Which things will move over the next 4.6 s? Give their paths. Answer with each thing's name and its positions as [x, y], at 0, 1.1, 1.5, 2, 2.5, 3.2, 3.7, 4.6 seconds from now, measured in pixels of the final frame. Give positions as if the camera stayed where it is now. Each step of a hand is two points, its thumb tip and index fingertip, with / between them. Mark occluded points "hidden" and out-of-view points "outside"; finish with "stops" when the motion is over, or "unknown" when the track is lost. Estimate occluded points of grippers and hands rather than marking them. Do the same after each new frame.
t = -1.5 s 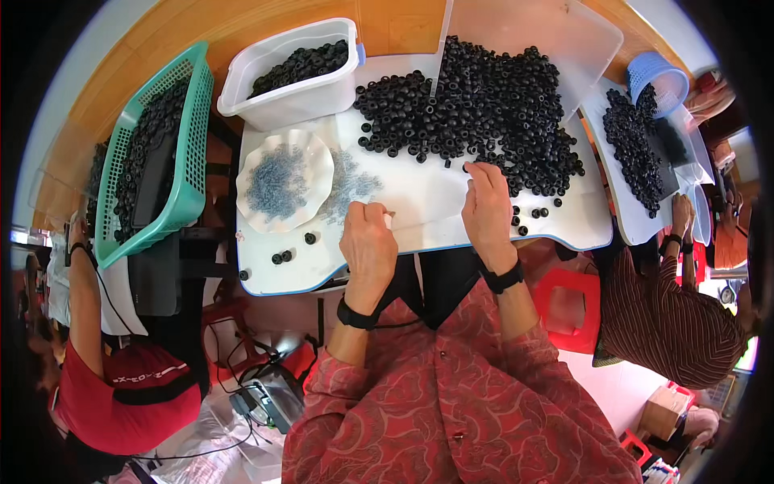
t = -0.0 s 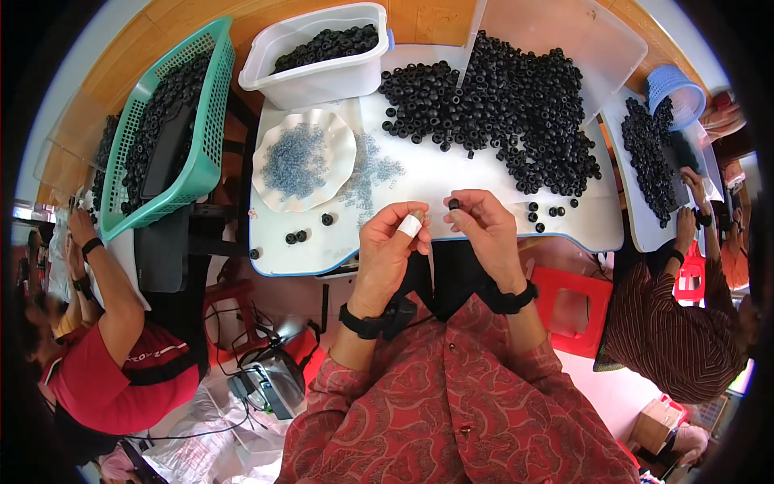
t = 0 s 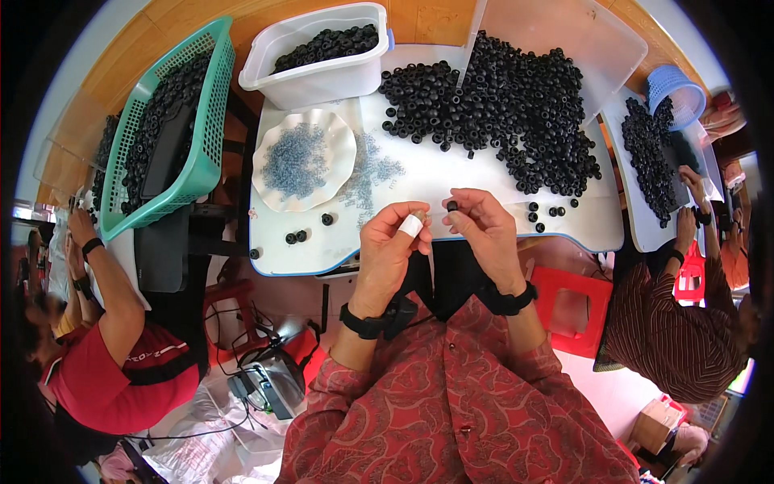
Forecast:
round black plastic cap: [452, 206] [435, 226] [433, 229] [434, 229] [433, 227] [428, 224] [431, 223] [417, 219]
right hand: [454, 215]/[452, 198] [437, 235]/[439, 222] [437, 239]/[438, 222] [436, 238]/[434, 223] [435, 238]/[435, 219] [436, 232]/[436, 220] [437, 231]/[442, 225] [483, 175]/[480, 151]

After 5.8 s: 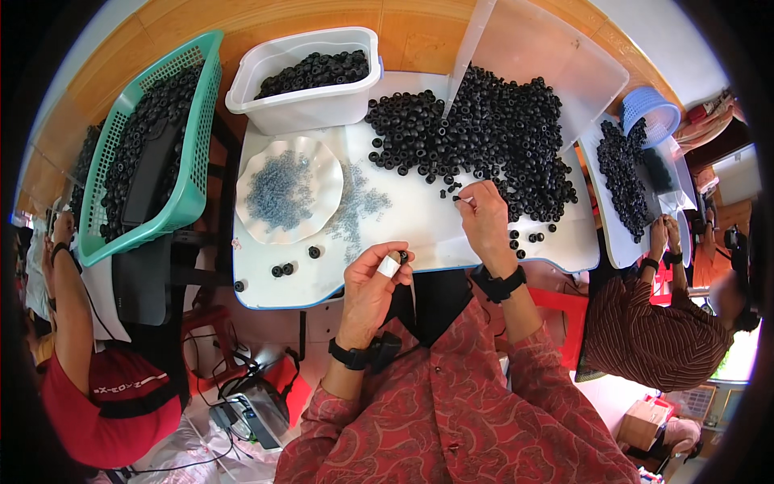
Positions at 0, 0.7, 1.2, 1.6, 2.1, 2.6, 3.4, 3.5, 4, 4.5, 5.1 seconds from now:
round black plastic cap: [403, 257] [405, 259] [422, 261] [427, 263] [429, 264] [429, 266] [422, 263] [422, 262] [420, 265] [424, 271] [424, 282]
small black plastic insert: [456, 197] [449, 228] [445, 253] [442, 259] [439, 261] [438, 263] [428, 263] [427, 262] [425, 264] [429, 269] [428, 281]
left hand: [394, 256]/[403, 245] [394, 261]/[406, 246] [409, 262]/[422, 246] [414, 267]/[426, 251] [417, 267]/[427, 251] [419, 268]/[429, 252] [412, 263]/[418, 248] [409, 263]/[417, 249] [409, 265]/[414, 252] [414, 270]/[419, 258] [415, 279]/[422, 268]
right hand: [462, 202]/[464, 196] [451, 233]/[447, 222] [449, 258]/[445, 247] [442, 267]/[444, 255] [439, 267]/[441, 257] [440, 268]/[442, 258] [431, 267]/[433, 258] [429, 266]/[431, 258] [429, 269]/[432, 261] [430, 275]/[432, 267] [430, 286]/[433, 282]

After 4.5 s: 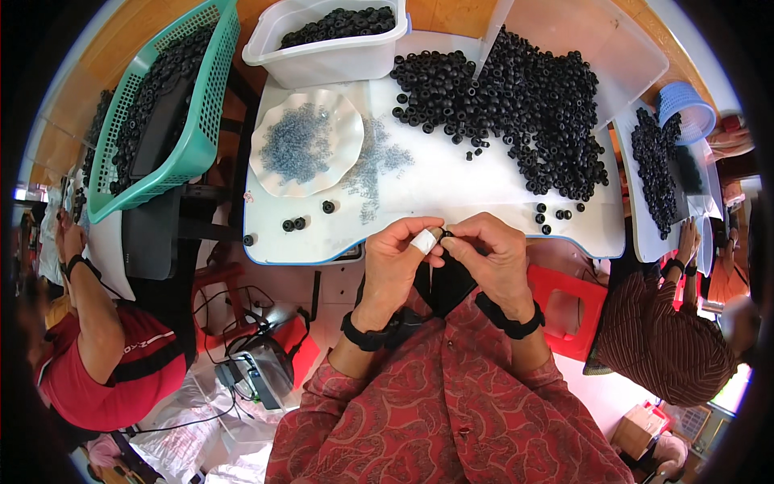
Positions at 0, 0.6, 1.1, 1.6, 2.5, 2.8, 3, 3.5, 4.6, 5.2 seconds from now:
left hand: [432, 233]/[439, 221] [433, 242]/[441, 231] [415, 211]/[421, 201] [411, 200]/[414, 193] [424, 206]/[426, 198] [430, 217]/[427, 206] [437, 217]/[433, 199] [432, 226]/[428, 213] [428, 218]/[423, 202] [432, 225]/[426, 208]
right hand: [449, 240]/[452, 232] [448, 252]/[452, 247] [432, 215]/[433, 209] [429, 206]/[426, 202] [438, 205]/[438, 204] [443, 199]/[436, 189] [423, 202]/[399, 193] [425, 203]/[408, 203] [422, 207]/[400, 195] [425, 209]/[405, 204]

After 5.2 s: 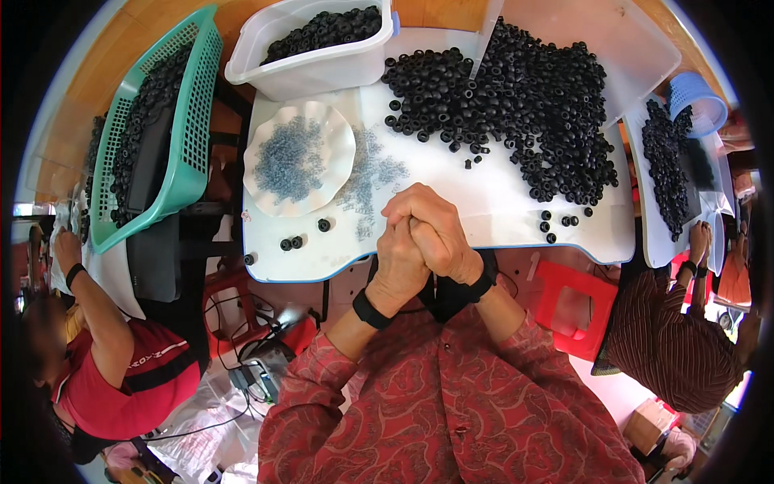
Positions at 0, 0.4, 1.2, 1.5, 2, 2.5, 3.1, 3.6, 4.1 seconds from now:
left hand: [432, 236]/[425, 220] [424, 226]/[425, 213] [422, 218]/[424, 203] [419, 218]/[422, 203] [413, 210]/[416, 202] [417, 205]/[419, 200] [417, 214]/[420, 202] [417, 226]/[426, 210] [419, 234]/[428, 217]
right hand: [421, 225]/[401, 220] [432, 206]/[413, 199] [436, 226]/[431, 200] [433, 223]/[431, 196] [431, 220]/[430, 196] [429, 220]/[432, 196] [432, 218]/[434, 195] [440, 230]/[456, 202] [440, 240]/[446, 229]

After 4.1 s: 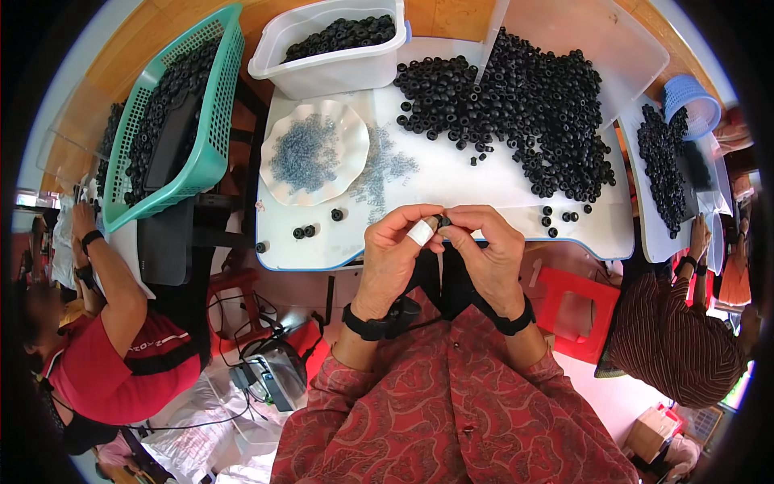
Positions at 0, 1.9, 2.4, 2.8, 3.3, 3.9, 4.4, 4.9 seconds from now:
right hand: [448, 228]/[454, 217] [463, 233]/[462, 217] [458, 233]/[458, 217] [456, 231]/[455, 220] [452, 234]/[457, 222] [450, 235]/[455, 224] stops

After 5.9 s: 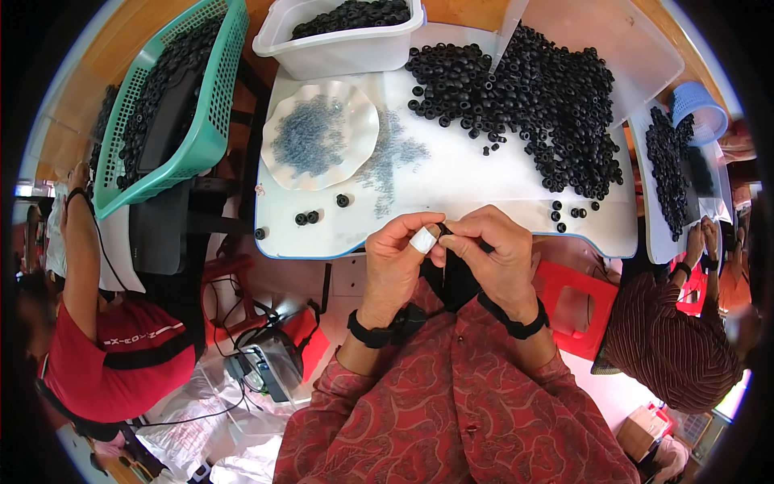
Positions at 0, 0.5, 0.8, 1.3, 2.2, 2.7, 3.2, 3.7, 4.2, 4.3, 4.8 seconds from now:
round black plastic cap: [441, 229] [443, 232] [445, 234] [444, 232] [440, 243] [432, 210] hidden hidden hidden hidden hidden
left hand: [432, 231]/[439, 216] [433, 231]/[443, 220] [435, 233]/[443, 221] [432, 235]/[439, 220] [430, 241]/[438, 229] [420, 214]/[427, 201] [414, 197]/[424, 185] [435, 211]/[434, 197] [437, 224]/[432, 217] [435, 223]/[431, 216] [411, 199]/[417, 188]
right hand: [451, 238]/[452, 229] [458, 238]/[452, 230] [457, 239]/[453, 231] [457, 240]/[452, 227] [451, 250]/[451, 242] [436, 217]/[436, 212] [434, 197]/[434, 197] [428, 191]/[414, 178] [417, 206]/[400, 204] [417, 206]/[401, 205] [440, 183]/[430, 174]

